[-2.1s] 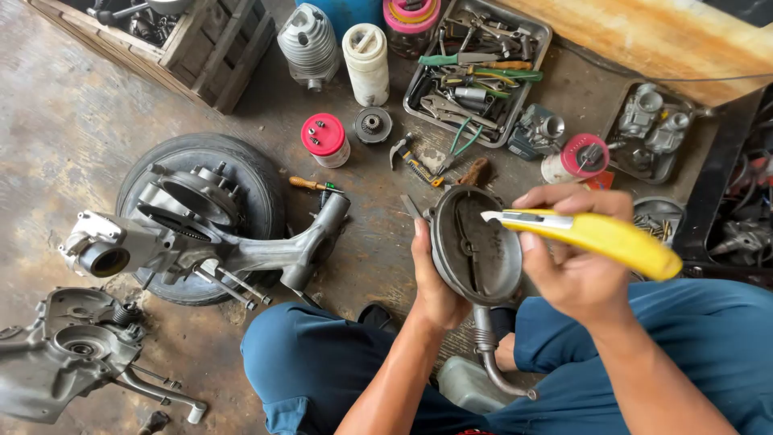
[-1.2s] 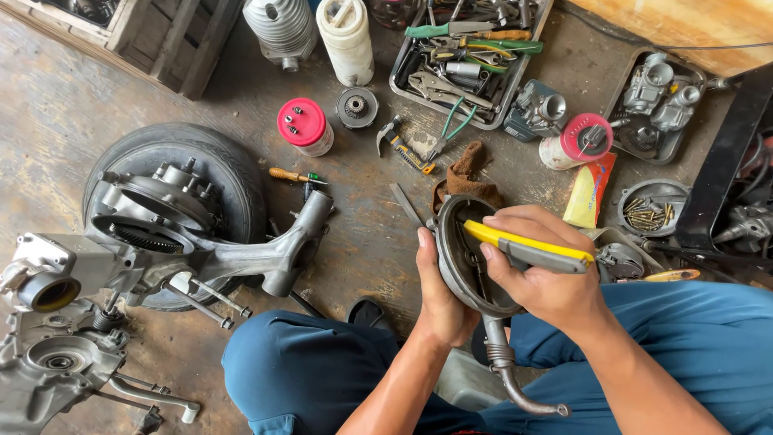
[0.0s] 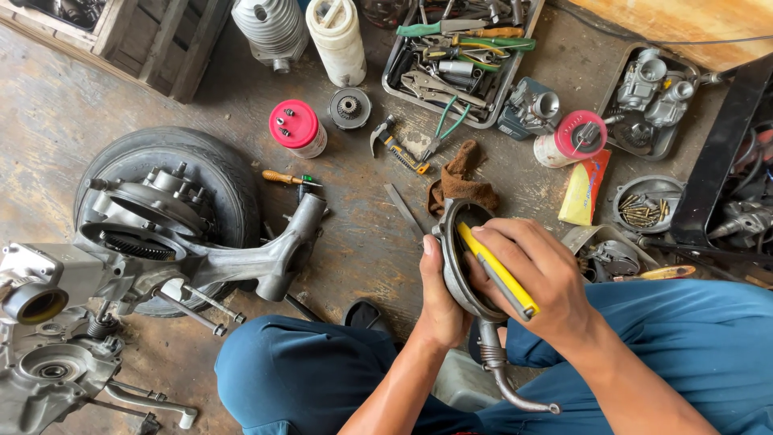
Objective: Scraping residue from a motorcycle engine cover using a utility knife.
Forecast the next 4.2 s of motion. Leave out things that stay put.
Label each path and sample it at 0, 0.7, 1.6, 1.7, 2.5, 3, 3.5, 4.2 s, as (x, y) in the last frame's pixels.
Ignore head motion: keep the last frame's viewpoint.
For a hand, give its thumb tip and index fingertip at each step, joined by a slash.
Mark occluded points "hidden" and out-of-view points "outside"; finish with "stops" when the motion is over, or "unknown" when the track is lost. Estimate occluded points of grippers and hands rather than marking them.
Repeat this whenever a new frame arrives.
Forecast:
yellow and gray utility knife: (498, 269) (548, 274) (596, 237) (597, 238) (592, 243) (588, 252) (569, 261) (564, 263)
left hand: (415, 228)/(482, 263) (399, 230)/(488, 231) (399, 225)/(483, 210) (399, 226)/(482, 211) (378, 302)/(433, 291) (373, 314)/(429, 303) (373, 314)/(426, 303) (379, 310)/(429, 300)
right hand: (476, 251)/(474, 235) (508, 239)/(522, 219) (534, 234)/(550, 206) (533, 233)/(548, 208) (523, 244)/(538, 216) (525, 258)/(534, 238) (518, 268)/(520, 248) (520, 254)/(521, 238)

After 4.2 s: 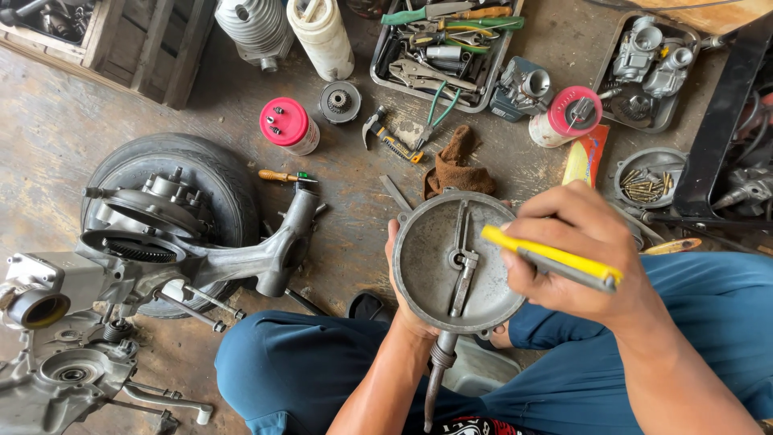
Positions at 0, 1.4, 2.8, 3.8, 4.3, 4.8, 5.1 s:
round metal engine cover with lever: (461, 261) (465, 287) (475, 278) stops
yellow and gray utility knife: (552, 257) (646, 295) (544, 270) (538, 253) (555, 237) (586, 237) (574, 232)
left hand: (382, 310)/(431, 297) (400, 234)/(464, 214) (417, 244)/(483, 232) (425, 242)/(488, 233) (428, 239)/(502, 237) (403, 238)/(468, 221) (405, 238)/(473, 224)
right hand: (508, 249)/(506, 233) (567, 269)/(587, 244) (502, 283)/(501, 263) (498, 271)/(495, 257) (507, 250)/(513, 228) (530, 257)/(531, 234) (510, 252)/(527, 233)

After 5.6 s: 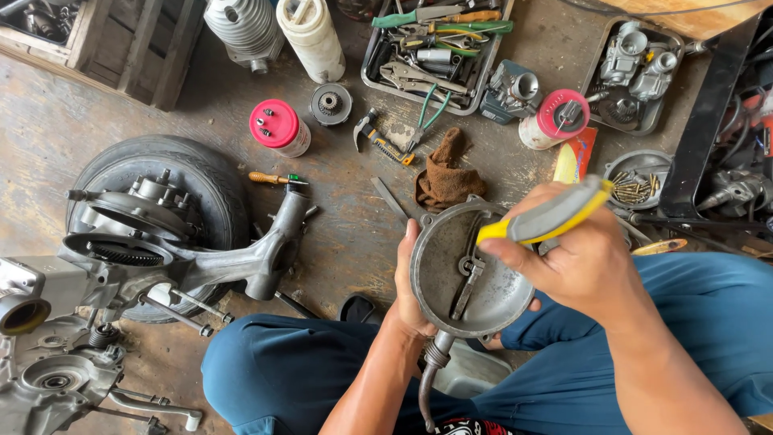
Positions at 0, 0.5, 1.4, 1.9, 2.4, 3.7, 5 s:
round metal engine cover with lever: (472, 269) (469, 270) (463, 264) (463, 263) (465, 264) (464, 261) (418, 244)
yellow and gray utility knife: (546, 216) (540, 213) (535, 222) (541, 213) (632, 232) (550, 239) (516, 193)
left hand: (406, 226)/(472, 222) (405, 228)/(472, 220) (393, 227)/(460, 217) (394, 227)/(460, 215) (393, 229)/(458, 217) (389, 231)/(457, 209) (354, 226)/(411, 204)
right hand: (484, 246)/(510, 237) (484, 252)/(507, 235) (480, 258)/(495, 238) (487, 246)/(502, 227) (566, 230)/(578, 203) (511, 247)/(509, 223) (478, 224)/(482, 193)

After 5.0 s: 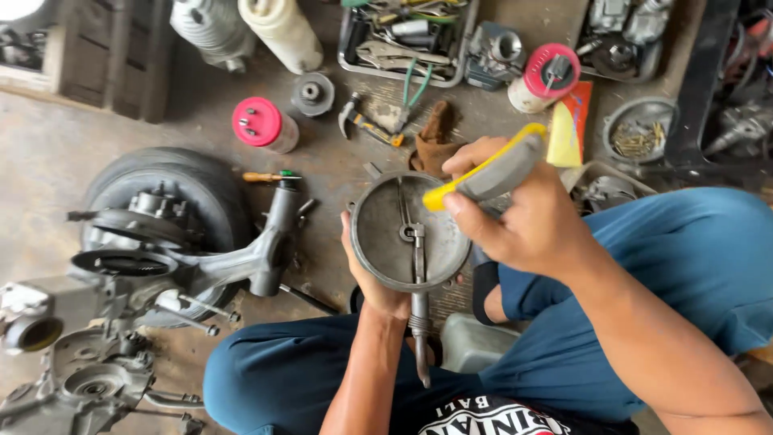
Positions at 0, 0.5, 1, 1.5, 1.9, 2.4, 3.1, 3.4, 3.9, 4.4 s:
round metal engine cover with lever: (409, 232) (422, 231) (453, 224) (426, 223) (438, 227) (399, 215) (412, 223) (414, 222) stops
yellow and gray utility knife: (488, 173) (467, 175) (462, 168) (437, 161) (455, 161) (456, 134) (445, 205) (447, 204) (458, 196) (464, 192)
left hand: (344, 218)/(400, 193) (337, 213)/(424, 190) (428, 197)/(418, 210) unknown
right hand: (454, 207)/(454, 176) (441, 193)/(435, 181) (455, 157)/(439, 181) (427, 154)/(427, 178) (447, 153)/(444, 179) (439, 160)/(423, 155) (427, 204)/(418, 189) (431, 203)/(417, 183) (433, 198)/(421, 175) (439, 195)/(431, 171)

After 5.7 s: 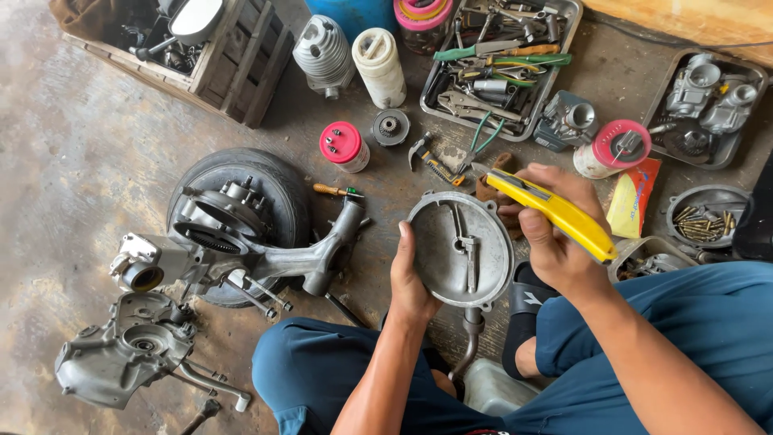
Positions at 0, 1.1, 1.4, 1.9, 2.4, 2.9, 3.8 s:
round metal engine cover with lever: (460, 249) (450, 253) (435, 253) (432, 246) (413, 245) (384, 259) (393, 251)
yellow and gray utility knife: (550, 211) (512, 221) (486, 218) (472, 206) (467, 204) (416, 215) (434, 204)
left hand: (398, 221)/(437, 214) (392, 217)/(435, 217) (380, 231)/(424, 217) (366, 237)/(407, 216) (350, 245)/(382, 219) (320, 245)/(357, 228) (331, 247)/(363, 227)
right hand: (524, 209)/(535, 167) (492, 222)/(498, 197) (465, 221)/(472, 196) (468, 207)/(453, 191) (442, 203)/(433, 189) (400, 209)/(397, 200) (412, 198)/(406, 190)

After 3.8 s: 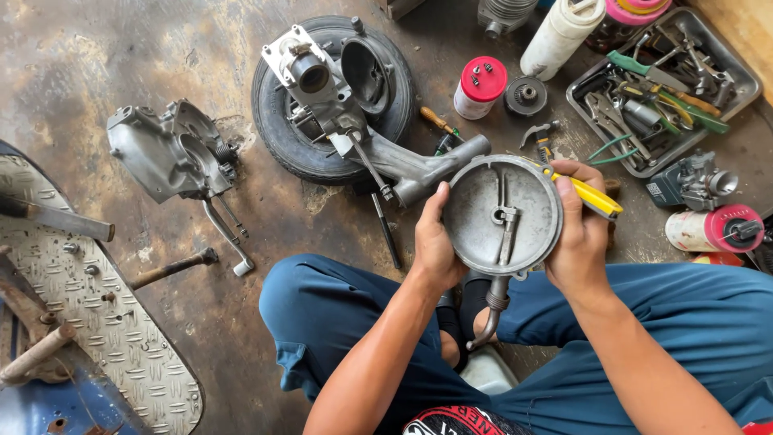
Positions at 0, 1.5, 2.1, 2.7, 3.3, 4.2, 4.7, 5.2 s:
round metal engine cover with lever: (501, 215) (504, 199) (494, 191) (488, 210) (492, 212) stops
yellow and gray utility knife: (585, 193) (594, 178) (582, 170) (563, 178) (571, 182) (571, 188) stops
left hand: (440, 180)/(471, 181) (433, 183)/(463, 169) (424, 179)/(454, 164) (422, 185)/(459, 174) (429, 179)/(460, 185) (429, 182)/(460, 189) (430, 183)/(462, 187) (427, 188)/(464, 182)
right hand: (570, 176)/(560, 167) (568, 167)/(555, 152) (556, 163)/(546, 148) (552, 176)/(550, 153) (566, 179)/(567, 160) (564, 181)/(564, 161) (561, 182)/(563, 160) (556, 189)/(559, 162)

